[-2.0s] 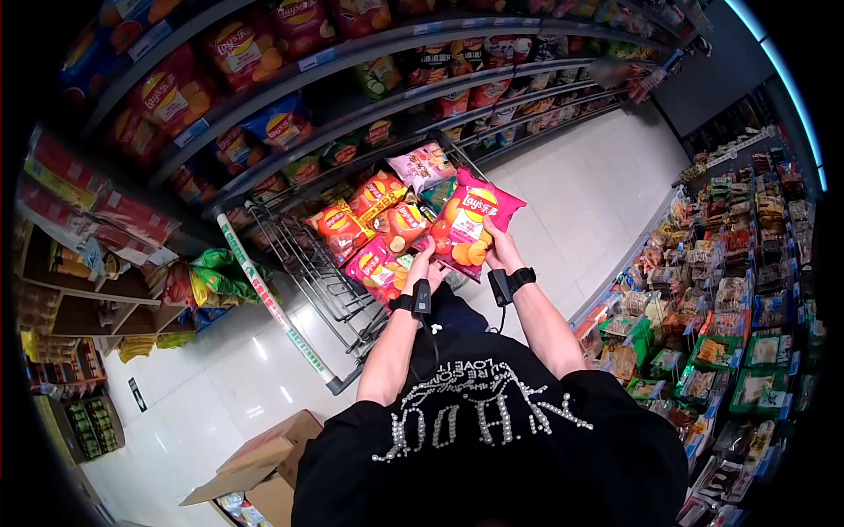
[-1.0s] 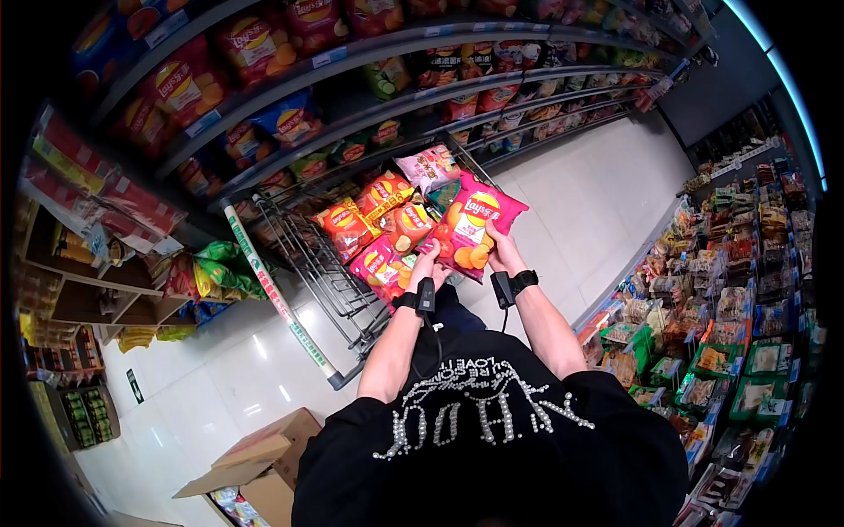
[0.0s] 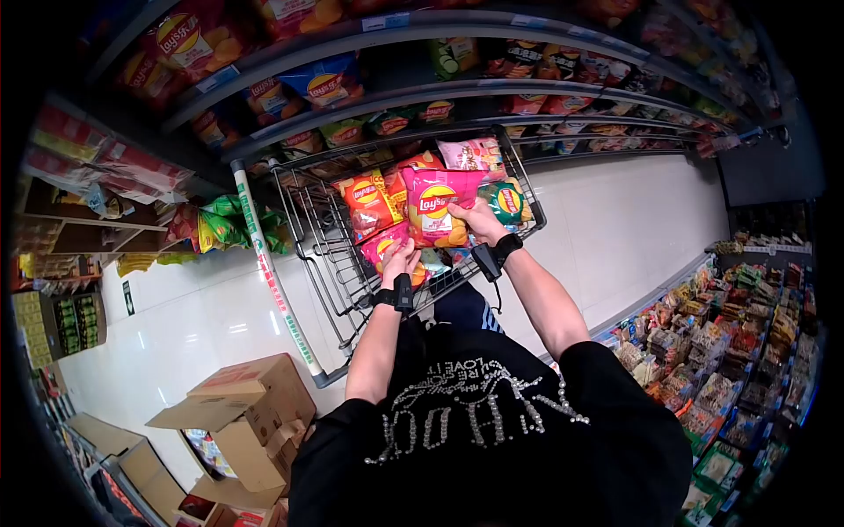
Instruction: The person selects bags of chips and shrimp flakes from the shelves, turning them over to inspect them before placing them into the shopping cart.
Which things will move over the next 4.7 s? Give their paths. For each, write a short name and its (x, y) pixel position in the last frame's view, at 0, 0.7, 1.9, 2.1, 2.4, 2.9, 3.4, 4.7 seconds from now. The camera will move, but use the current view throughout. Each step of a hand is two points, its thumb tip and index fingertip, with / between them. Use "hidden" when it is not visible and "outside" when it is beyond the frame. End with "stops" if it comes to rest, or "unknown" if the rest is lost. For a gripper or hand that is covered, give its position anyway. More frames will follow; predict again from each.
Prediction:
pink Lay's chip bag: (439, 207) (434, 242) stops
pink Lay's chip bag: (298, 13) (298, 13) (298, 13) (298, 13) (298, 13) outside (330, 27) (440, 273)
left hand: (410, 238)/(402, 234) (430, 248)/(426, 247) (351, 194)/(354, 185) (316, 135)/(317, 124) (255, 40)/(250, 28) (285, 22)/(261, 19) (298, 43)/(288, 53) (433, 265)/(433, 258)
right hand: (448, 204)/(446, 197) (437, 238)/(441, 233) (434, 155)/(430, 154) (401, 89)/(400, 82) (329, 5)/outside outside (344, 22)/(357, 9) (458, 255)/(455, 246)

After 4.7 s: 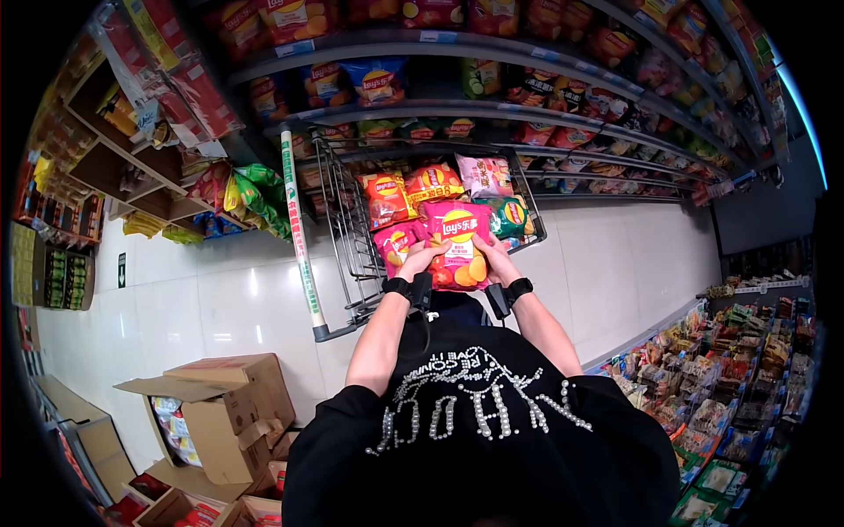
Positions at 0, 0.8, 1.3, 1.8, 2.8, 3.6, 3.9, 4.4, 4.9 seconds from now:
pink Lay's chip bag: (458, 242) (456, 236) (452, 239) (442, 235) (400, 239) (398, 250) stops
pink Lay's chip bag: (298, 17) (298, 17) (298, 17) (298, 17) (298, 17) (298, 17) (297, 20) (283, 37) (385, 87)
left hand: (449, 241)/(449, 239) (431, 219)/(441, 222) (424, 225)/(437, 228) (421, 227)/(426, 228) (399, 254)/(389, 248) (321, 66)/(315, 62) (282, 11)/(258, 12) (279, 41)/(268, 30) (345, 109)/(331, 107)
right hand: (473, 232)/(469, 229) (477, 220)/(469, 221) (478, 220)/(462, 225) (461, 219)/(451, 224) (424, 260)/(412, 237) (372, 33)/(373, 24) (302, 3)/outside (299, 11)/(300, 5) (401, 78)/(401, 73)

